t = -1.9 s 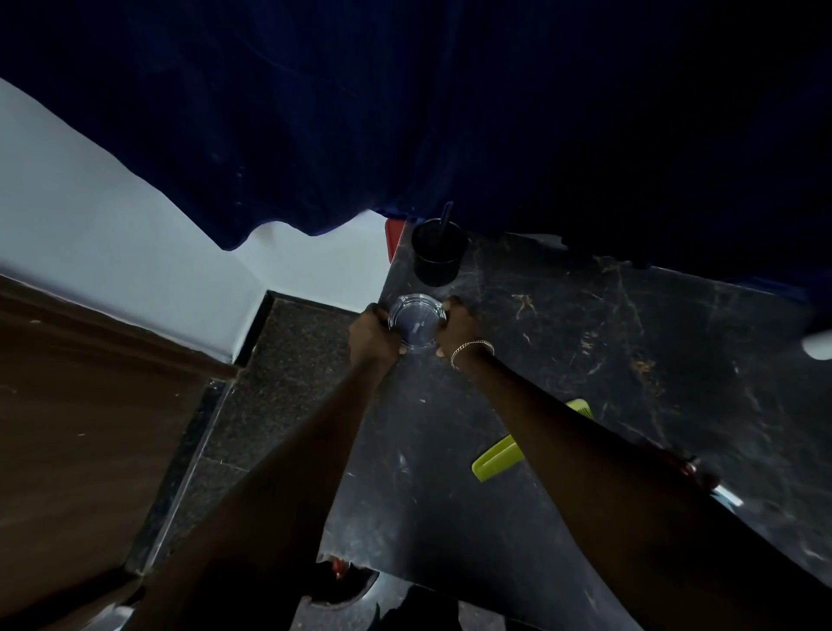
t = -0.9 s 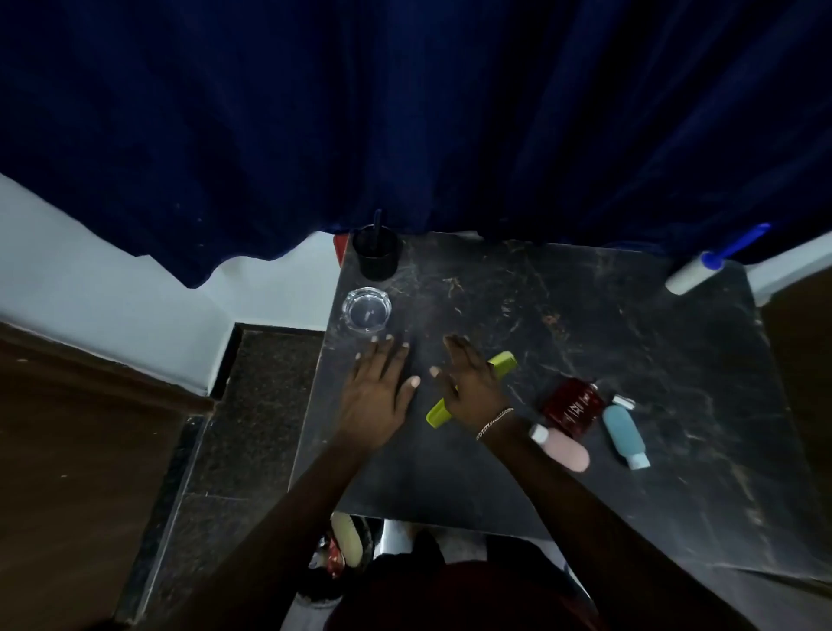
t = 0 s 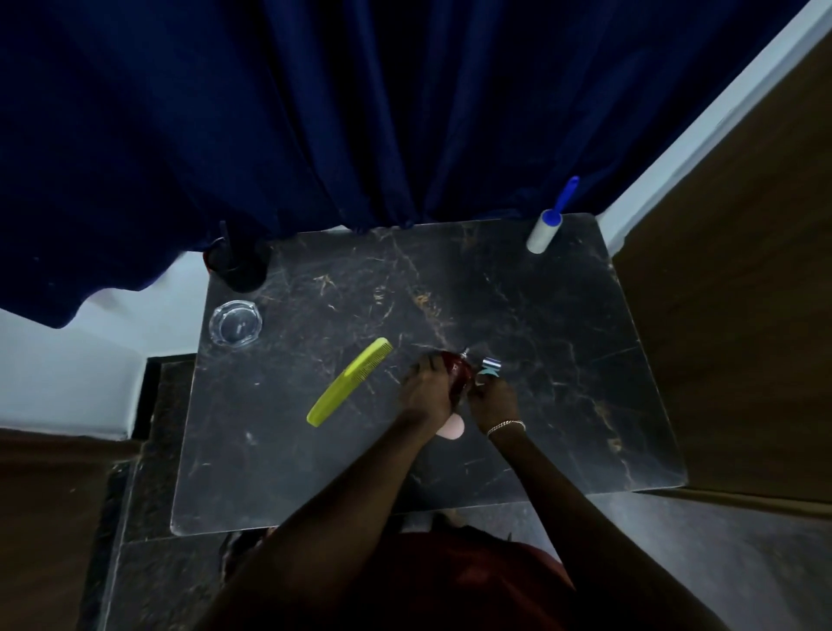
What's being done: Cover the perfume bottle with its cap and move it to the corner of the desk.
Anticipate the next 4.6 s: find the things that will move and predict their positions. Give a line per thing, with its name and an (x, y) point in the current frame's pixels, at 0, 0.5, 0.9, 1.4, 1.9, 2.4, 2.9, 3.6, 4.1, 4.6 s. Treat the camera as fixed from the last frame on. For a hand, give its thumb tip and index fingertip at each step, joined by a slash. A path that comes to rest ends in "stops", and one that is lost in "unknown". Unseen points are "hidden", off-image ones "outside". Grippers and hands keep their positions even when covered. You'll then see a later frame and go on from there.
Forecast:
red perfume bottle: (454, 372) (454, 368) (442, 351) (416, 360) (425, 365) (431, 375) (410, 378) (328, 345) (302, 279) (299, 259)
silver perfume cap: (491, 364) (492, 363) (487, 362) (476, 341) (464, 317) (445, 332) (424, 337) (334, 308) (300, 254) (293, 238)
left hand: (453, 396)/(436, 358) (471, 382)/(440, 352) (457, 374)/(426, 331) (443, 382)/(408, 343) (456, 387)/(414, 340) (460, 402)/(433, 357) (442, 402)/(402, 350) (349, 365)/(304, 322) (289, 287)/(284, 273) (287, 274)/(281, 257)
right hand: (472, 390)/(472, 391) (513, 375)/(505, 376) (494, 350)/(499, 352) (483, 349)/(492, 344) (473, 303)/(462, 306) (452, 318)/(441, 322) (429, 335)/(417, 320) (322, 348)/(327, 334) (296, 284)/(299, 265) (294, 263)/(292, 244)

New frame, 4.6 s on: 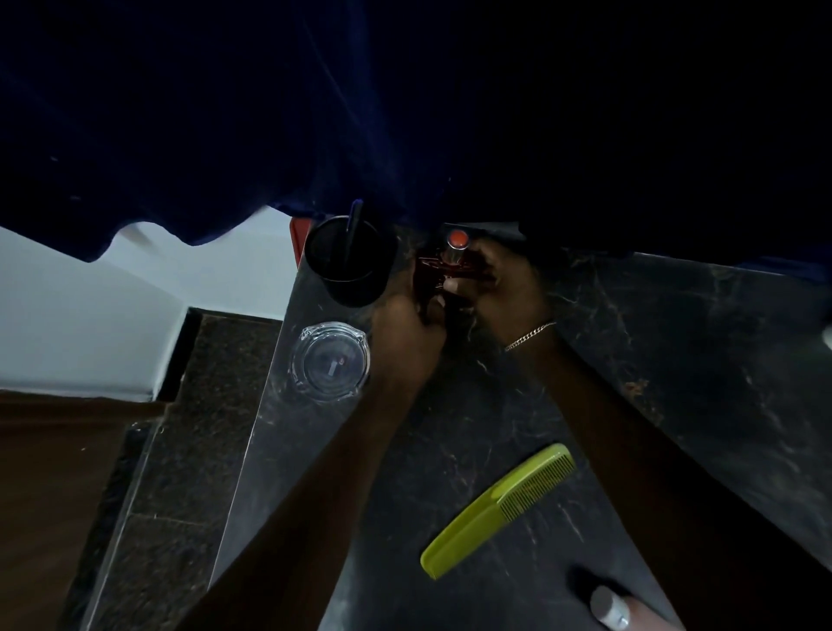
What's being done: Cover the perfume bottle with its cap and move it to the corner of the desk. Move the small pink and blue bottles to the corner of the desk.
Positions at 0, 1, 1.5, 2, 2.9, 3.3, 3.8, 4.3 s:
small pink bottle: (634, 615) (634, 615) (634, 615) (623, 618) (610, 532) (528, 454) (449, 357) (443, 342)
left hand: (432, 301)/(426, 269) (447, 320)/(419, 279) (517, 468)/(493, 394) outside/(598, 573) (636, 611)/(594, 547) (545, 518)/(520, 466) (434, 382)/(430, 354) (428, 362)/(425, 336)
right hand: (448, 286)/(451, 252) (469, 312)/(495, 250) (577, 474)/(602, 383) outside/(673, 591) (652, 630)/(649, 565) (558, 516)/(553, 473) (467, 381)/(459, 345) (450, 360)/(449, 331)

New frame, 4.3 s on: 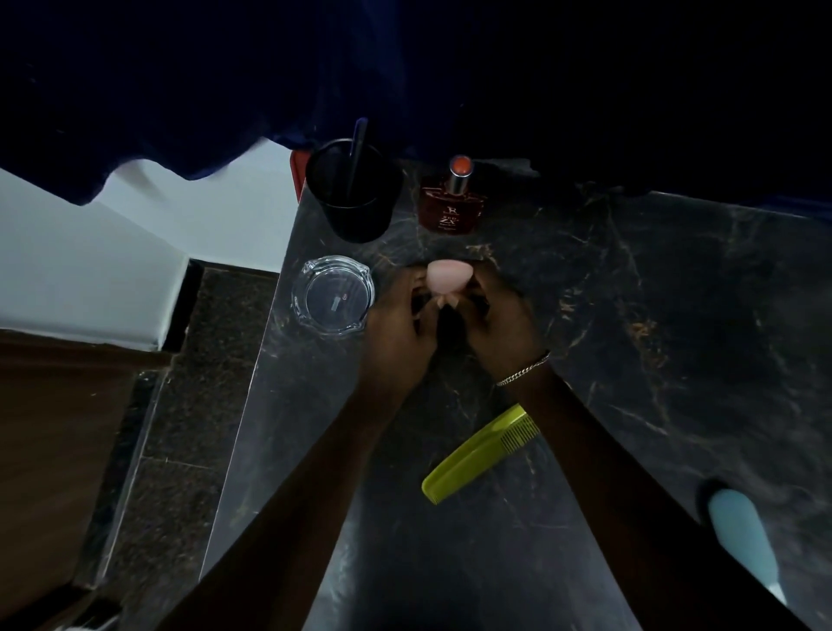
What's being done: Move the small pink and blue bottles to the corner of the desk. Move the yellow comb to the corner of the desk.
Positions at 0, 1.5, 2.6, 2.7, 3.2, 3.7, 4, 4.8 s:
small blue bottle: (745, 541) (755, 543) (562, 432) (527, 407) (443, 343) (437, 342) stops
yellow comb: (487, 449) (487, 449) (487, 449) (487, 449) (487, 449) (487, 449) (487, 449) (506, 430)
left hand: (433, 296)/(430, 270) (751, 579)/(707, 503) (556, 461)/(552, 448) (526, 434)/(515, 421) (426, 366)/(418, 346) (419, 364)/(414, 336) (414, 360)/(408, 330) (476, 485)/(453, 437)
right hand: (456, 294)/(455, 266) (786, 578)/(796, 527) (575, 468)/(586, 447) (542, 440)/(551, 420) (455, 366)/(454, 337) (445, 361)/(448, 327) (449, 366)/(450, 326) (539, 410)/(557, 372)

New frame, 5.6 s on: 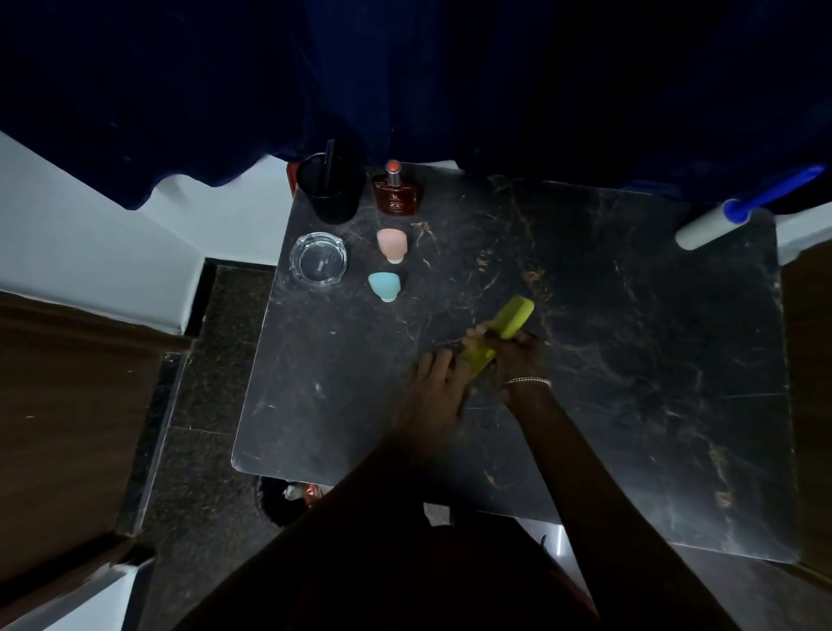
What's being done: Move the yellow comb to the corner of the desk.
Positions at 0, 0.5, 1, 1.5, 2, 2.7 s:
yellow comb: (494, 338) (490, 328) (464, 306) (471, 270) (452, 242) (453, 249)
left hand: (470, 390)/(460, 371) (460, 343)/(490, 359) (455, 345)/(463, 338) (460, 312)/(459, 309) (453, 296)/(434, 278) (469, 314)/(452, 287)
right hand: (477, 334)/(477, 330) (484, 304)/(477, 296) (536, 275)/(513, 282) (475, 276)/(479, 269) (456, 260)/(464, 252) (468, 283)/(463, 272)

